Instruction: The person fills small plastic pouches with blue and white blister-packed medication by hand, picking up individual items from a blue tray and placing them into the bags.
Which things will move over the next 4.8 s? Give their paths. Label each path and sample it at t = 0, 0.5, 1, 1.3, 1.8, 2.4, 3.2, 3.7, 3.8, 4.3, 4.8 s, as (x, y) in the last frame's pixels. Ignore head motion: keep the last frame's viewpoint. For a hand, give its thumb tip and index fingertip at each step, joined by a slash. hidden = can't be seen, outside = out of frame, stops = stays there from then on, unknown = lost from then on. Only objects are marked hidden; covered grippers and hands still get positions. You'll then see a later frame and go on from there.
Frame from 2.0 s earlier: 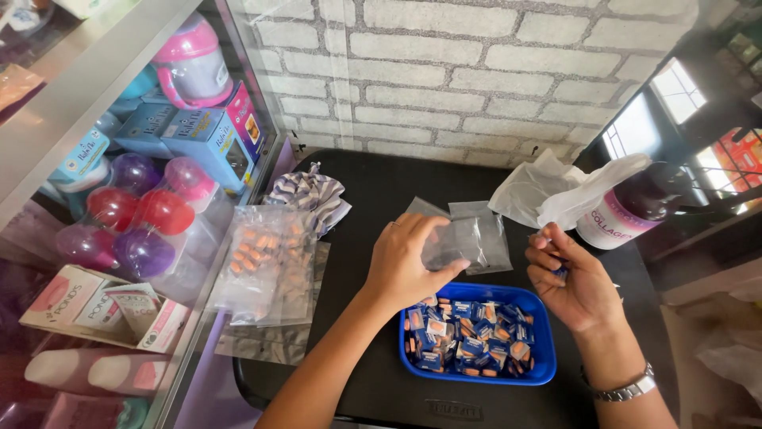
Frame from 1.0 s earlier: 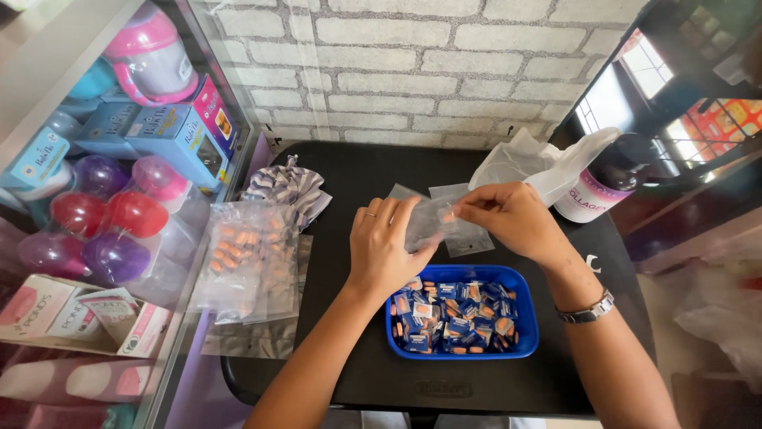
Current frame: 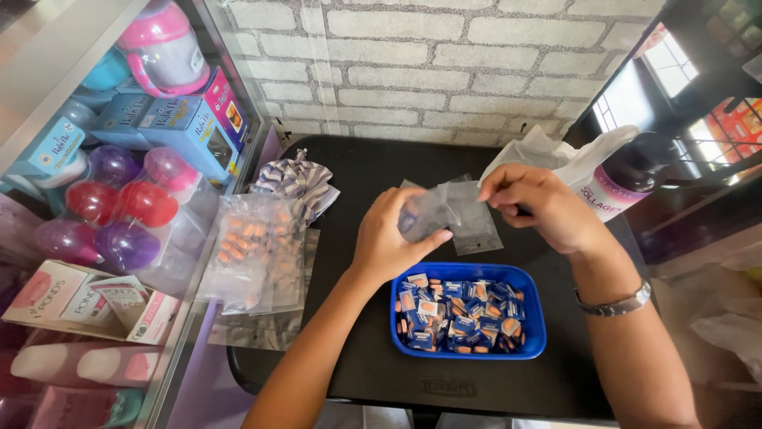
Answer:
clear plastic zip pouch: (438, 211) (435, 233) (431, 226) (435, 219) (438, 211) (445, 217) (449, 247) (431, 236) (426, 239) (429, 251) (433, 262)
orange tablet in blister square: hidden hidden (444, 226) (448, 211) (409, 223) (425, 225) (447, 268) (440, 253) (436, 254) (438, 264) (444, 276)
orange tablet in blister square: hidden hidden hidden hidden hidden hidden hidden (494, 207) (473, 228) (441, 246) hidden
left hand: (447, 234)/(423, 196) (454, 271)/(446, 219) (452, 263)/(435, 207) (450, 243)/(426, 200) (452, 234)/(425, 196) (441, 257)/(428, 196) (439, 251)/(441, 245) (428, 241)/(431, 204) (426, 237)/(426, 198) (435, 226)/(443, 222) (429, 208)/(454, 218)
right hand: (500, 200)/(488, 199) (458, 243)/(423, 232) (457, 225)/(450, 215) (457, 206)/(462, 197) (468, 197)/(479, 178) (488, 203)/(491, 209) (499, 199)/(485, 182) (496, 222)/(472, 201) (473, 243)/(455, 233) (473, 230)/(444, 218) (455, 238)/(455, 210)

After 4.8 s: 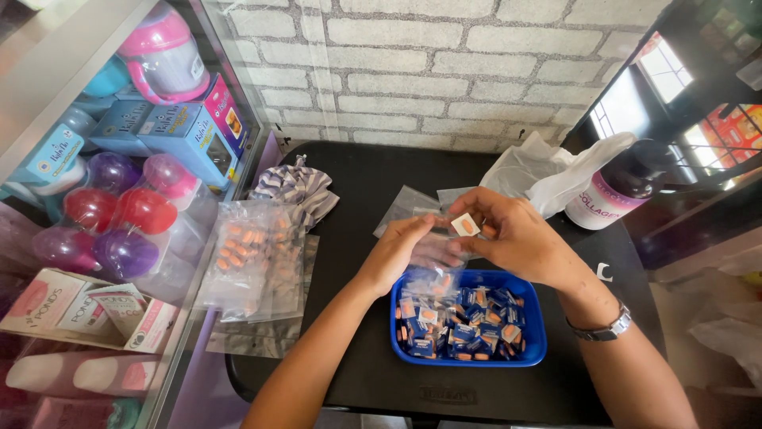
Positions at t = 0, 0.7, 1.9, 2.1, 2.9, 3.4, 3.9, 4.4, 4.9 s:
clear plastic zip pouch: (431, 269) (442, 262) (435, 271) (425, 265) (401, 249) (431, 277) (425, 278) (403, 261) (417, 277)
orange tablet in blister square: (442, 284) (454, 279) (448, 283) (437, 276) (413, 264) (440, 295) (435, 288) (412, 282) (429, 287)
orange tablet in blister square: (464, 225) (439, 219) hidden hidden hidden hidden hidden hidden hidden
orange tablet in blister square: hidden hidden hidden hidden hidden (435, 222) (427, 222) (401, 211) (413, 229)
left hand: (427, 215)/(452, 226) (420, 211)/(453, 222) (410, 207)/(445, 209) (398, 200)/(435, 202) (368, 189)/(406, 191) (415, 215)/(443, 229) (413, 212)/(442, 223) (398, 205)/(418, 204) (412, 223)/(430, 205)
right hand: (453, 247)/(453, 218) (449, 218)/(444, 206) (441, 239)/(436, 218) (460, 233)/(451, 221) (479, 250)/(466, 232) (445, 227)/(436, 211) (445, 221)/(438, 210) (465, 220)/(455, 213) (433, 244)/(429, 232)

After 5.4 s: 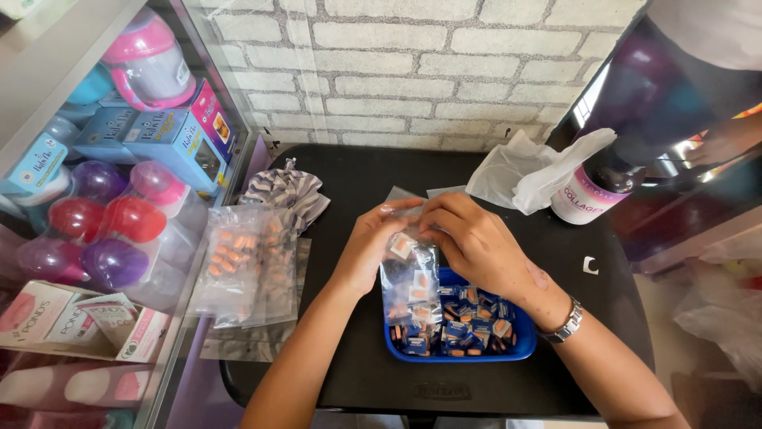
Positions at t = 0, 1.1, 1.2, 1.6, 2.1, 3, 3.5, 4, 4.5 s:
clear plastic zip pouch: (411, 272) (390, 219) (391, 220) (394, 221) (413, 232) (432, 262) (435, 261) (432, 264) (430, 265)
orange tablet in blister square: hidden hidden hidden hidden (448, 246) (430, 225) (430, 223) (426, 231) (427, 230)
left hand: (405, 221)/(420, 205) (358, 191)/(375, 169) (358, 191)/(379, 168) (363, 190)/(392, 168) (383, 197)/(421, 183) (414, 216)/(453, 208) (410, 218)/(443, 222) (423, 222)/(451, 203) (421, 229)/(445, 202)
right hand: (430, 238)/(426, 231) (432, 332)/(425, 287) (424, 344)/(407, 282) (431, 309)/(434, 306) (456, 237)/(442, 226) (465, 236)/(441, 222) (456, 236)/(435, 215) (445, 241)/(432, 223) (442, 246)/(441, 226)

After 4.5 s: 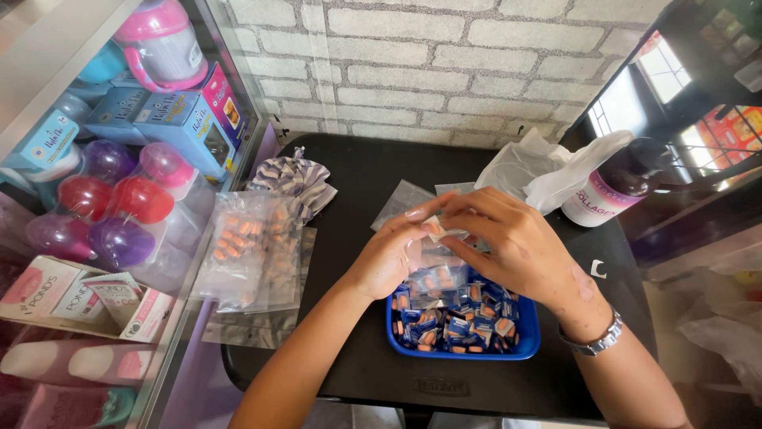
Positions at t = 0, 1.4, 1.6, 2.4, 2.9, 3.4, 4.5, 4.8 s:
clear plastic zip pouch: (435, 265) (443, 233) (435, 240) (399, 219) (398, 217) (396, 217) (422, 240) (429, 239)
orange tablet in blister square: hidden hidden hidden hidden (432, 291) (440, 284) (431, 204) (434, 211)
left hand: (427, 227)/(453, 200) (437, 255)/(454, 221) (429, 226)/(453, 215) (366, 180)/(412, 169) (365, 180)/(421, 183) (360, 180)/(415, 175) (415, 214)/(446, 204) (434, 240)/(451, 234)
right hand: (448, 246)/(448, 225) (460, 221)/(462, 209) (457, 231)/(450, 209) (422, 337)/(411, 285) (443, 295)/(438, 286) (451, 288)/(448, 280) (451, 206)/(449, 197) (455, 211)/(450, 205)

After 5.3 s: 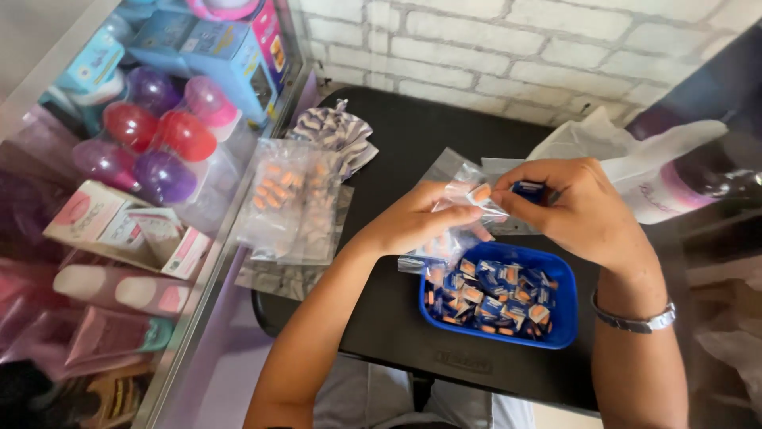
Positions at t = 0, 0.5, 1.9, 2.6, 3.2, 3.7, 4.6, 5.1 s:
clear plastic zip pouch: (446, 231) (403, 254) (388, 287) (393, 287) (416, 273) (431, 272) (470, 278) (516, 243)
orange tablet in blister square: (480, 193) (424, 211) (384, 267) hidden hidden hidden hidden hidden
orange tablet in blister square: (530, 189) (469, 214) (433, 255) (449, 261) (480, 233) (495, 234) (526, 245) (580, 218)
left hand: (478, 215)/(493, 201) (416, 222)/(433, 211) (372, 249)/(400, 237) (395, 246)/(409, 227) (405, 295)/(415, 245) (419, 293)/(422, 244) (468, 249)/(484, 244) (527, 227)/(531, 225)
right hand: (503, 197)/(500, 189) (446, 224)/(437, 209) (421, 272)/(413, 255) (430, 275)/(414, 259) (453, 239)/(448, 227) (476, 252)/(464, 226) (525, 262)/(502, 235) (577, 232)/(565, 199)

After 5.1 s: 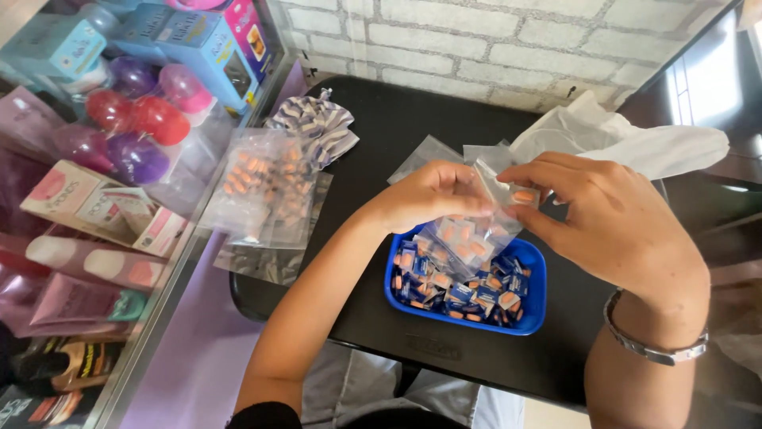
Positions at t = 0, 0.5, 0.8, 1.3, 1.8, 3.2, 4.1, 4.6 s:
clear plastic zip pouch: (474, 226) (467, 234) (468, 215) (459, 216) (456, 208) (455, 197) (417, 149) (425, 155)
orange tablet in blister square: (523, 197) (515, 177) (501, 164) (478, 161) (470, 156) hidden hidden hidden
left hand: (484, 210)/(489, 208) (476, 219)/(503, 190) (471, 179)/(496, 182) (460, 179)/(480, 183) (453, 161)/(471, 176) (453, 159)/(472, 153) (397, 117)/(425, 124) (407, 118)/(436, 149)
right hand: (518, 211)/(508, 178) (511, 183)/(504, 160) (497, 171)/(491, 143) (485, 172)/(485, 151) (484, 163)/(477, 149) (478, 167)/(484, 153) (419, 284)/(430, 259) (450, 234)/(430, 221)

